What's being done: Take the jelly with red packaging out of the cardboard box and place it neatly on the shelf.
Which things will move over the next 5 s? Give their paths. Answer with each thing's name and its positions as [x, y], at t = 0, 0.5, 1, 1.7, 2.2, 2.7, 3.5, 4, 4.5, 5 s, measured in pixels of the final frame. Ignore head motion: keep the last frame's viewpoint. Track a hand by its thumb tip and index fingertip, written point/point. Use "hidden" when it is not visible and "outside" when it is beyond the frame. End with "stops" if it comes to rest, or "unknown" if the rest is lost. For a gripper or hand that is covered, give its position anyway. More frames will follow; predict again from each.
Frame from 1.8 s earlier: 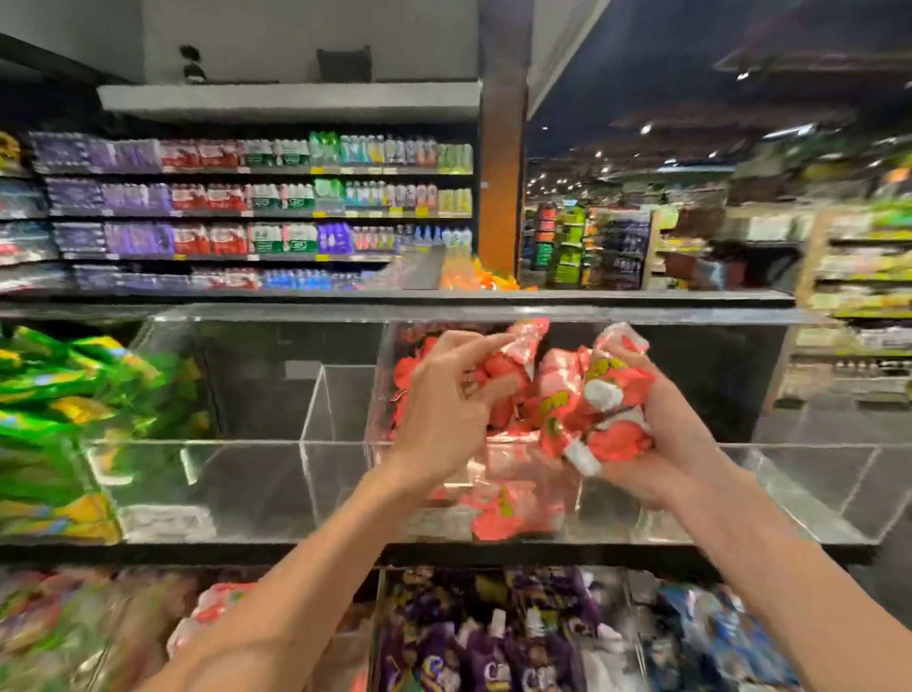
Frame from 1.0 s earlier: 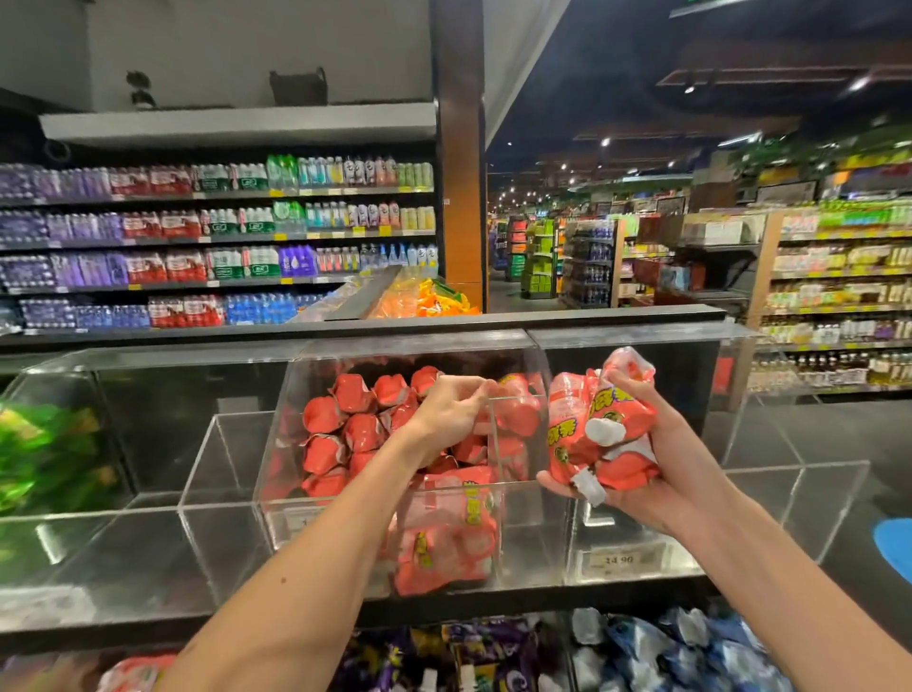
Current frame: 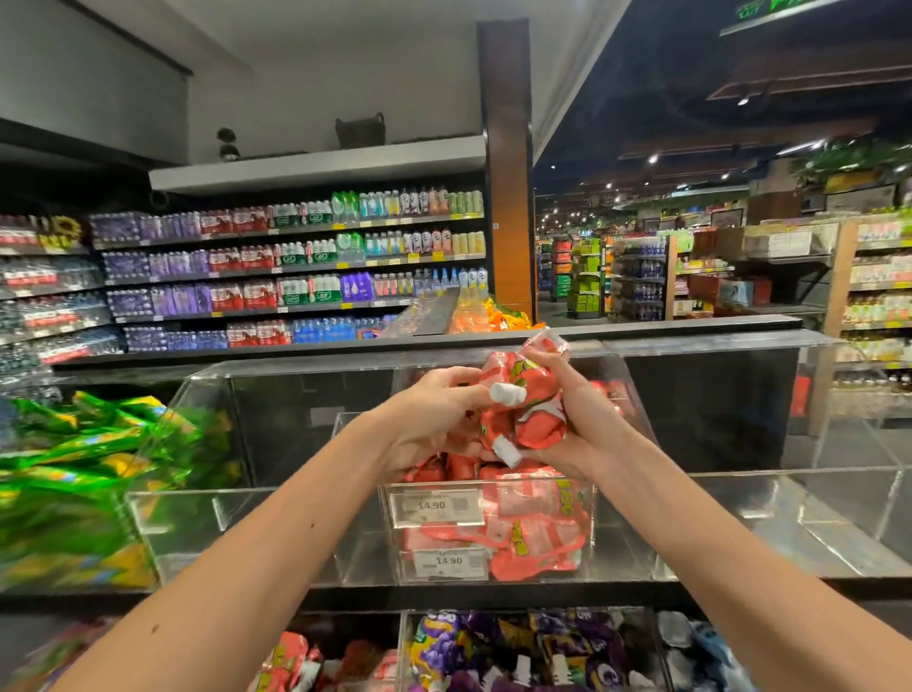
bunch of red jelly pouches: [524, 402] [555, 391] [540, 407] [520, 419] [532, 398] [522, 409] [463, 454] [453, 466] hidden hidden
red jelly pouch: [482, 407] [460, 456] [457, 482] hidden hidden hidden hidden hidden hidden hidden
red jelly pouch: hidden hidden hidden [491, 403] [462, 452] [454, 465] hidden hidden hidden hidden
left hand: [516, 398]/[503, 380] [448, 457]/[470, 434] [462, 477]/[471, 482] [496, 435]/[513, 369] [449, 443]/[451, 420] [453, 469]/[426, 472] [451, 453]/[442, 427] [431, 449]/[429, 461] outside unknown
right hand: [515, 353]/[481, 373] [538, 357]/[521, 375] [512, 388]/[499, 402] [486, 424]/[490, 405] [512, 386]/[520, 406] [501, 392]/[506, 402] [486, 451]/[494, 446] [482, 446]/[484, 451] outside unknown

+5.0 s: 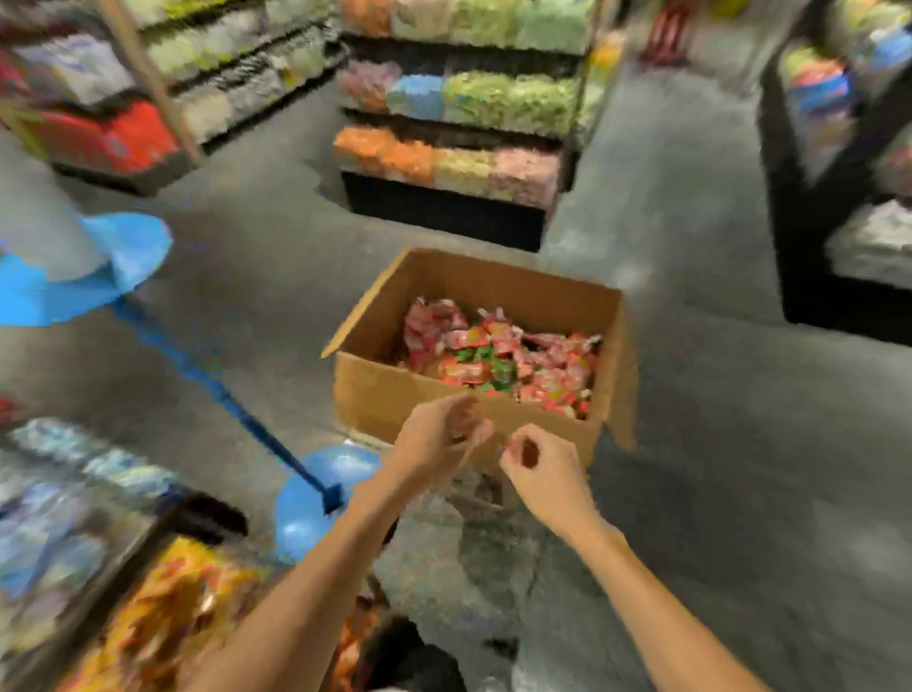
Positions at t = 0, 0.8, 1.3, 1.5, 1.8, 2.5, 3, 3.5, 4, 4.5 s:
bunch of red jelly pouches: hidden [549, 385] [549, 385] [540, 385] [534, 394] [521, 404] [512, 354] [456, 234] [121, 314] hidden
red jelly pouch: hidden [504, 405] [504, 405] [513, 406] [514, 429] [485, 406] [469, 357] [415, 247] [44, 404] hidden
left hand: [497, 424]/[475, 424] [479, 376]/[477, 359] [486, 381]/[485, 370] [504, 394]/[495, 382] [506, 425]/[514, 416] [487, 409]/[475, 393] [486, 321]/[479, 349] [403, 213]/[435, 220] outside/[63, 300] unknown
right hand: [503, 449]/[510, 465] [535, 397]/[543, 390] [548, 405]/[562, 400] [548, 403]/[565, 385] [536, 409]/[548, 392] [533, 414]/[534, 404] [491, 347]/[519, 362] [437, 246]/[434, 253] [12, 340]/[22, 365] unknown

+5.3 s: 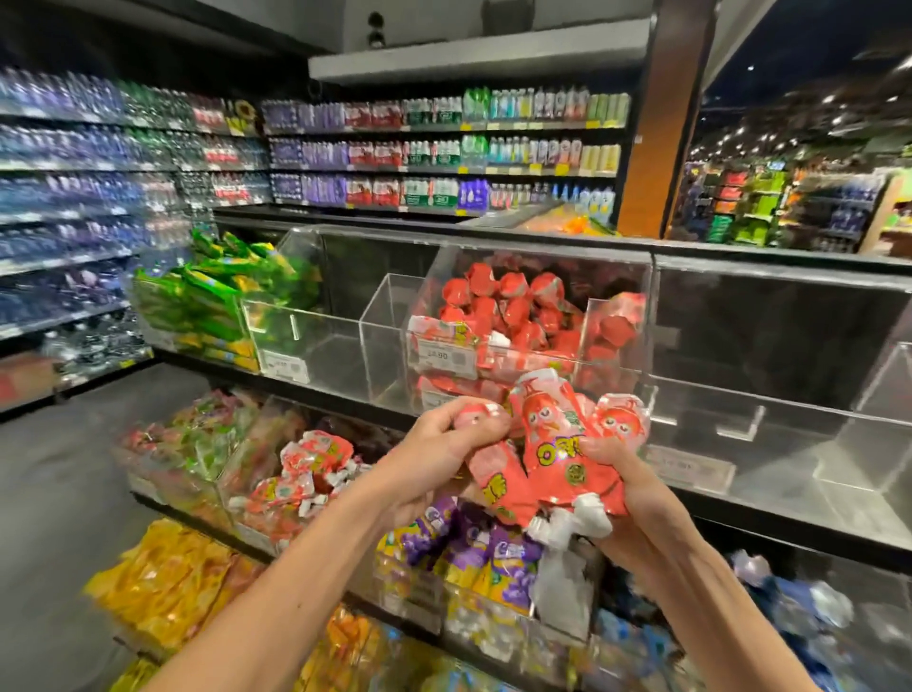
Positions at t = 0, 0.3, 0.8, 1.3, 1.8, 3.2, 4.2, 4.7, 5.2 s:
bunch of red jelly pouches: [573, 449] [618, 368] [628, 338] [626, 333] [609, 315] [586, 279] [606, 267] [534, 267] [529, 332]
red jelly pouch: [494, 468] [471, 376] [504, 298] [510, 325] [441, 320] [441, 320] [441, 320] [441, 320] hidden
left hand: [512, 422]/[509, 420] [470, 349]/[458, 347] [513, 306]/[507, 290] [540, 334]/[526, 332] [552, 253]/[565, 252] [519, 245]/[532, 226] [460, 317]/[489, 289] [511, 232]/[527, 187] [521, 316]/[514, 315]
right hand: [568, 441]/[533, 444] [600, 361]/[583, 363] [617, 321]/[623, 315] [595, 327]/[604, 322] [581, 307]/[588, 303] [550, 267]/[555, 266] [571, 241]/[579, 254] [503, 300]/[535, 260] [521, 345]/[540, 310]

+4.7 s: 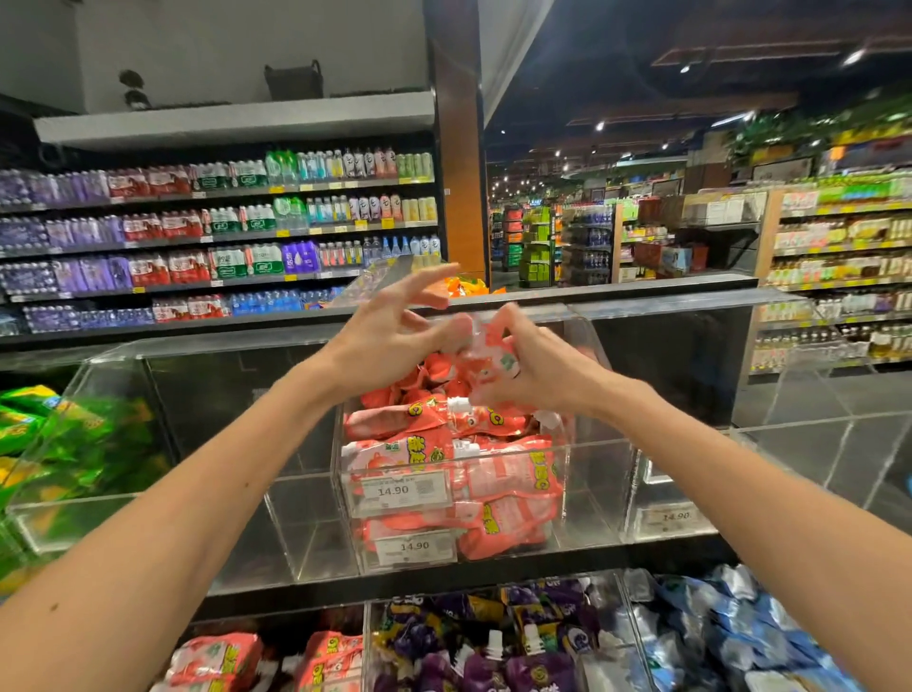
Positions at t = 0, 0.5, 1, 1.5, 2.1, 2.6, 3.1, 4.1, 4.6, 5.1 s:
bunch of red jelly pouches: [487, 350] [487, 421] [494, 428] hidden hidden hidden hidden hidden hidden hidden
left hand: [469, 320]/[463, 263] [485, 409]/[466, 406] [482, 436]/[478, 427] [599, 443]/[584, 462] unknown
right hand: [465, 398]/[484, 341] [494, 443]/[489, 391] [496, 437]/[503, 406] [687, 500]/[688, 483] unknown

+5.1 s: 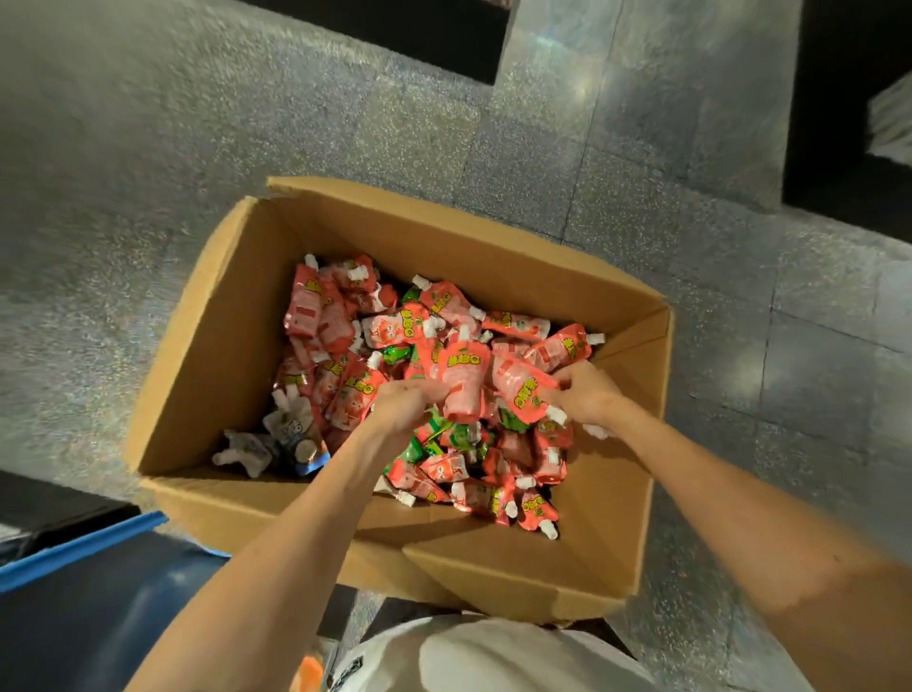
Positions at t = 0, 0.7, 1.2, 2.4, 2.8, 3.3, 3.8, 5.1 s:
bunch of red jelly pouches: [524, 388] [183, 589] hidden hidden hidden hidden hidden hidden
red jelly pouch: [462, 378] [9, 670] hidden hidden hidden hidden hidden hidden
left hand: [445, 398]/[451, 397] outside unknown
right hand: [539, 389]/[546, 394] outside unknown

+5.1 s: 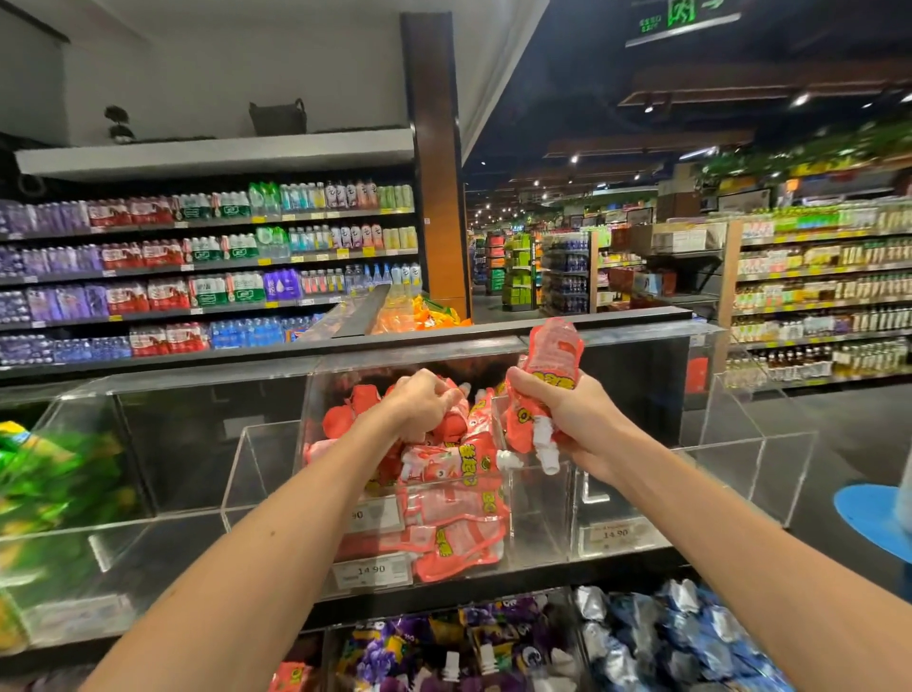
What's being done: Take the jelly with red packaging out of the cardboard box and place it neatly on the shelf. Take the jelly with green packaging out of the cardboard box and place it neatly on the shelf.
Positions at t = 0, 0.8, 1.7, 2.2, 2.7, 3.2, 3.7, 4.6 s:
bunch of red jelly pouches: [543, 385] [448, 387] [474, 350] [442, 399] [457, 420] hidden hidden hidden
red jelly pouch: hidden [426, 373] [387, 411] hidden hidden hidden hidden hidden
left hand: [461, 388]/[454, 402] [416, 383]/[421, 313] [380, 406]/[376, 407] [431, 401]/[429, 375] [447, 423]/[432, 416] [581, 431]/[572, 447] outside outside
right hand: [508, 373]/[523, 373] [432, 336]/[415, 367] [444, 386]/[464, 357] [454, 426]/[452, 371] [458, 422]/[455, 391] [628, 473]/[613, 465] outside outside

